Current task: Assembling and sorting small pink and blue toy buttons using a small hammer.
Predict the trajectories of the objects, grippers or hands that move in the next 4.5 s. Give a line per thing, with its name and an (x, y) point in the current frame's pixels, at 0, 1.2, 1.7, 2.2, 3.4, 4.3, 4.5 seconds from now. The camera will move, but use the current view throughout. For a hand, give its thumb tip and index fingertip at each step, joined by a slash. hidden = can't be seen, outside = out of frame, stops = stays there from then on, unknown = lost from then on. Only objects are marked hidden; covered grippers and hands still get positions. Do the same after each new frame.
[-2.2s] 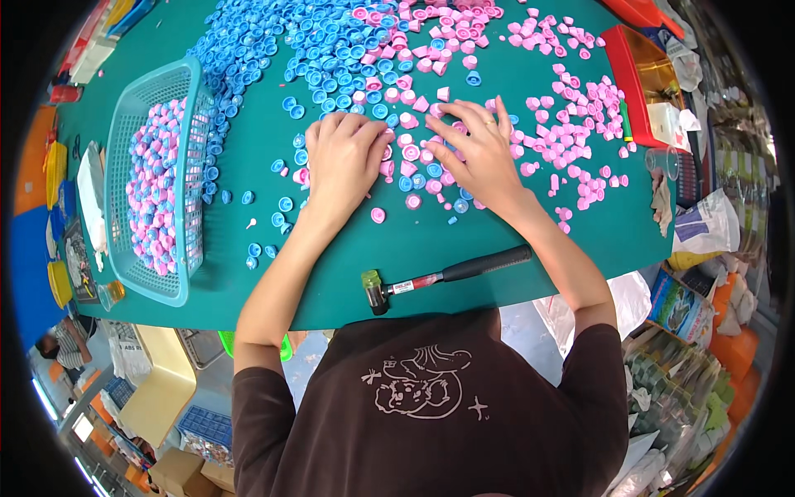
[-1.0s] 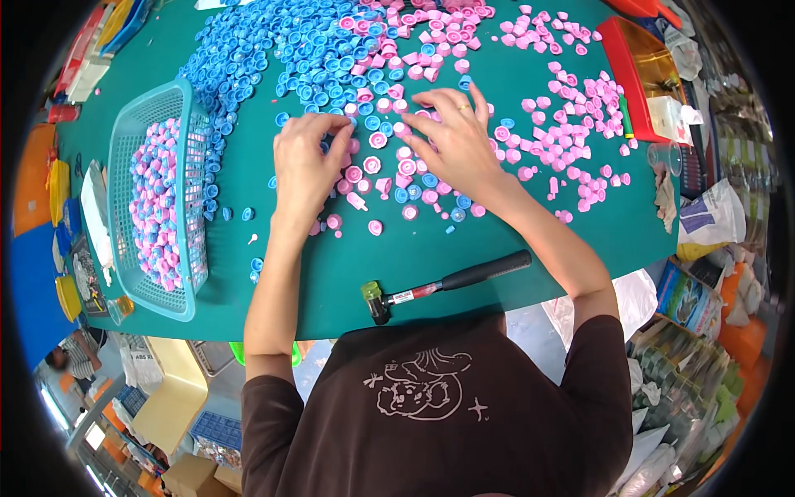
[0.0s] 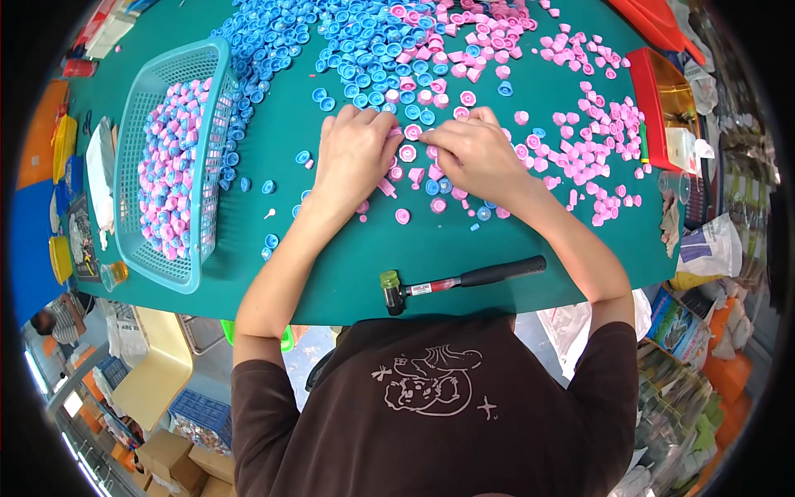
pink button cup: (402, 216) (402, 216) (402, 216) (402, 216) (402, 216) (434, 232) (437, 235)
left hand: (398, 137)/(389, 131) (377, 182)/(382, 166) (322, 204)/(322, 192) (331, 202)/(325, 179) (341, 188)/(333, 160) (427, 246)/(435, 230) (429, 242)/(434, 232)
right hand: (442, 144)/(425, 140) (430, 190)/(412, 178) (443, 197)/(440, 183) (418, 222)/(411, 210) (472, 173)/(467, 150) (516, 158)/(513, 145) (517, 177)/(512, 162)

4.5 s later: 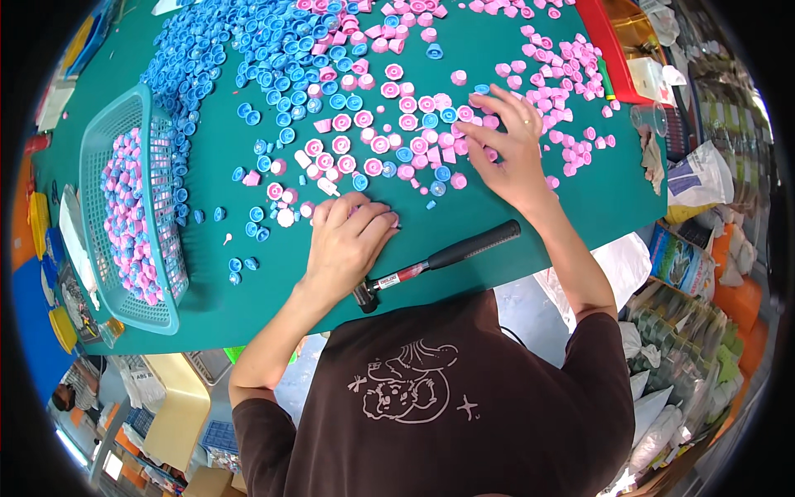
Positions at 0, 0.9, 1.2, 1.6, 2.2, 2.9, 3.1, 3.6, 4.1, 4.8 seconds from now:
pink button cup: (394, 222) (387, 241) stops
left hand: (388, 231)/(391, 220) (388, 260)/(385, 251) (383, 254)/(383, 246) (371, 241)/(370, 234) (356, 221)/(350, 211) (312, 93)/(323, 70) (320, 90)/(327, 67) (312, 113)/(316, 94) (309, 105)/(302, 85) (264, 116)/(261, 109)
right hand: (469, 142)/(460, 127) (433, 188)/(421, 159) (430, 200)/(415, 174) (470, 141)/(473, 105) (427, 65)/(425, 55) (379, 83)/(369, 58) (402, 69)/(395, 48) (396, 71)/(390, 49) (394, 67)/(390, 40) (458, 262)/(452, 239)

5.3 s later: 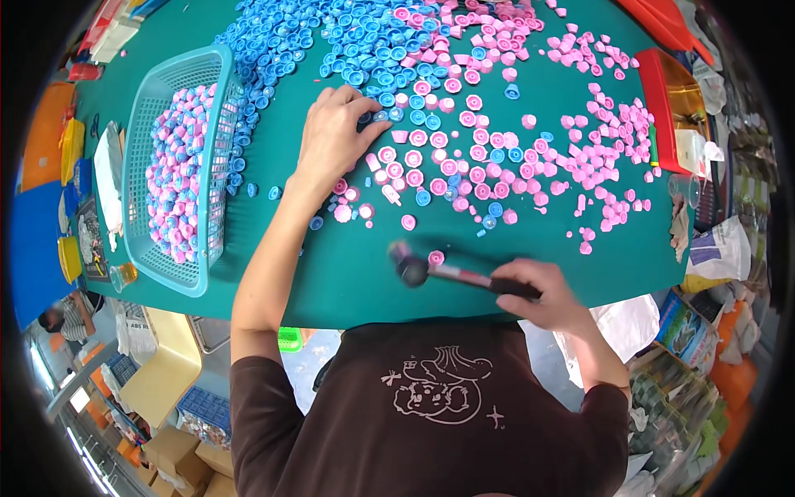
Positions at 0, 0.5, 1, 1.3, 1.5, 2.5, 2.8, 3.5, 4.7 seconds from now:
small hammer with black handle: (478, 281) (516, 180) (507, 181) (491, 185) (488, 181) (487, 180) (483, 170) (518, 178) (524, 169)
blue button cap: (380, 116) (402, 145) (418, 136) stops
left hand: (383, 121)/(374, 107) (405, 158)/(399, 138) (420, 147)/(413, 129) (421, 146)/(412, 128) (421, 150)/(411, 129) (419, 151)/(407, 128) (381, 120)/(376, 108) (433, 146)/(433, 127) (395, 84)/(390, 76)
right hand: (500, 298)/(497, 275) (533, 217)/(523, 202) (522, 220)/(521, 188) (510, 221)/(511, 186) (507, 217)/(507, 182) (508, 213)/(504, 177) (507, 216)/(506, 178) (529, 217)/(532, 181) (532, 209)/(535, 175)

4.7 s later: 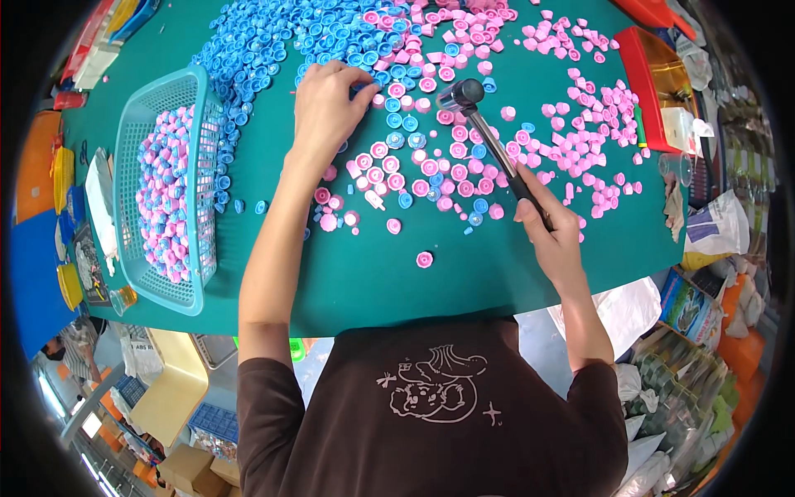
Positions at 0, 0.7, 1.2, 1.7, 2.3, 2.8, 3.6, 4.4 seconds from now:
small hammer with black handle: (507, 163) (514, 167) (524, 165) (510, 169) (529, 139) (524, 155) (529, 161) (520, 160)
blue button cap: hidden (398, 36) (447, 112) stops
left hand: (372, 88)/(366, 80) (393, 42)/(395, 30) (446, 126)/(445, 105) (445, 127)/(442, 104) (350, 62)/(347, 52) (349, 55)/(356, 42) (441, 103)/(446, 87) (446, 108)/(451, 87)
right hand: (518, 202)/(519, 167) (527, 206)/(528, 171) (535, 207)/(537, 172) (523, 203)/(524, 169) (536, 187)/(538, 153) (535, 197)/(536, 166) (539, 200)/(541, 165) (530, 194)/(532, 161)

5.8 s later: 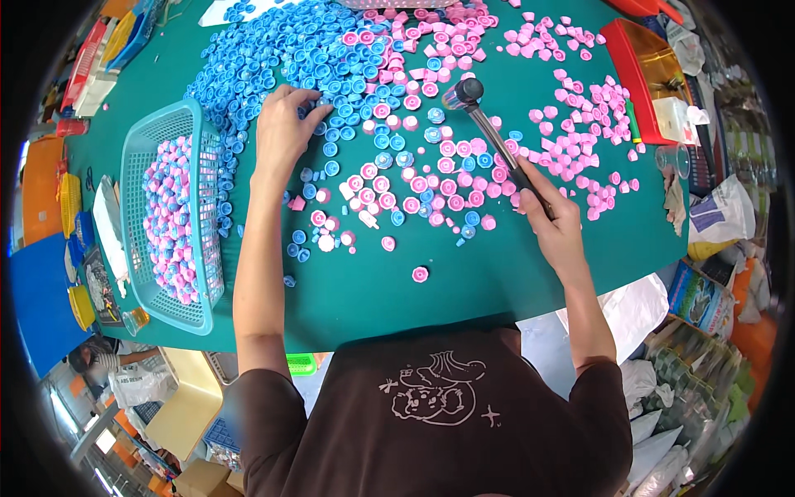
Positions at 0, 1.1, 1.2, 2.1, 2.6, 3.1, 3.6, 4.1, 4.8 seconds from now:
small hammer with black handle: (507, 155) (474, 140) (482, 127) (513, 141) (484, 133) (524, 126) (525, 171) (517, 189) (517, 170)
left hand: (326, 108)/(315, 97) (299, 88)/(294, 84) (301, 95)/(296, 90) (432, 96)/(424, 81) (329, 65)/(321, 58) (308, 88)/(296, 81) (445, 158)/(448, 139) (445, 158)/(448, 137) (330, 105)/(323, 95)
right hand: (522, 192)/(521, 159) (496, 168)/(488, 133) (504, 162)/(500, 129) (524, 175)/(525, 144) (507, 162)/(501, 131) (534, 168)/(536, 135) (540, 207)/(541, 174) (529, 223)/(531, 190) (533, 210)/(534, 175)

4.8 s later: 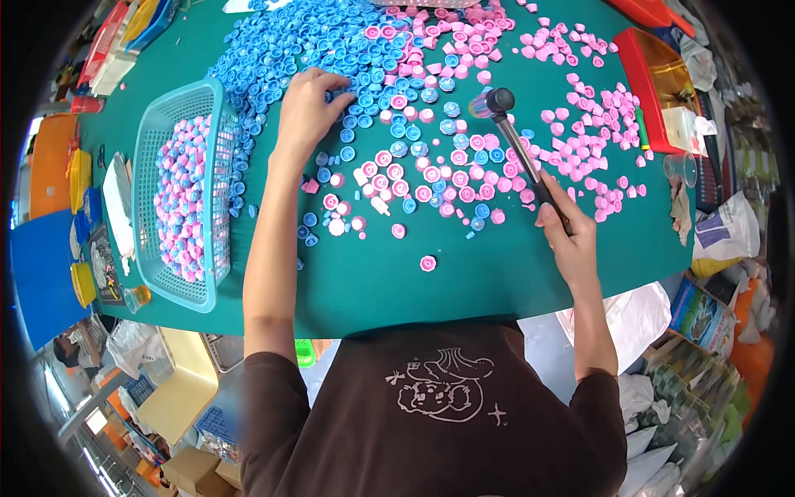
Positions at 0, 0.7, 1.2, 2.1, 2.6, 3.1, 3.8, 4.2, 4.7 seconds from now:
small hammer with black handle: (528, 165) (530, 170) (538, 181) (536, 195) (537, 174) (558, 151) (492, 264) (492, 320) (488, 344)
left hand: (348, 94)/(342, 84) (342, 105)/(335, 94) (339, 92)/(329, 83) (474, 150)/(476, 132) (335, 97)/(327, 91) (368, 127)/(361, 121) (333, 106)/(325, 91) (342, 113)/(333, 86) (361, 120)/(350, 84)
right hand: (541, 205)/(544, 172) (542, 210)/(542, 180) (549, 219)/(552, 185) (545, 228)/(549, 197) (546, 216)/(550, 180) (557, 203)/(564, 168) (486, 298)/(502, 264) (483, 341)/(494, 315) (479, 360)/(494, 332)

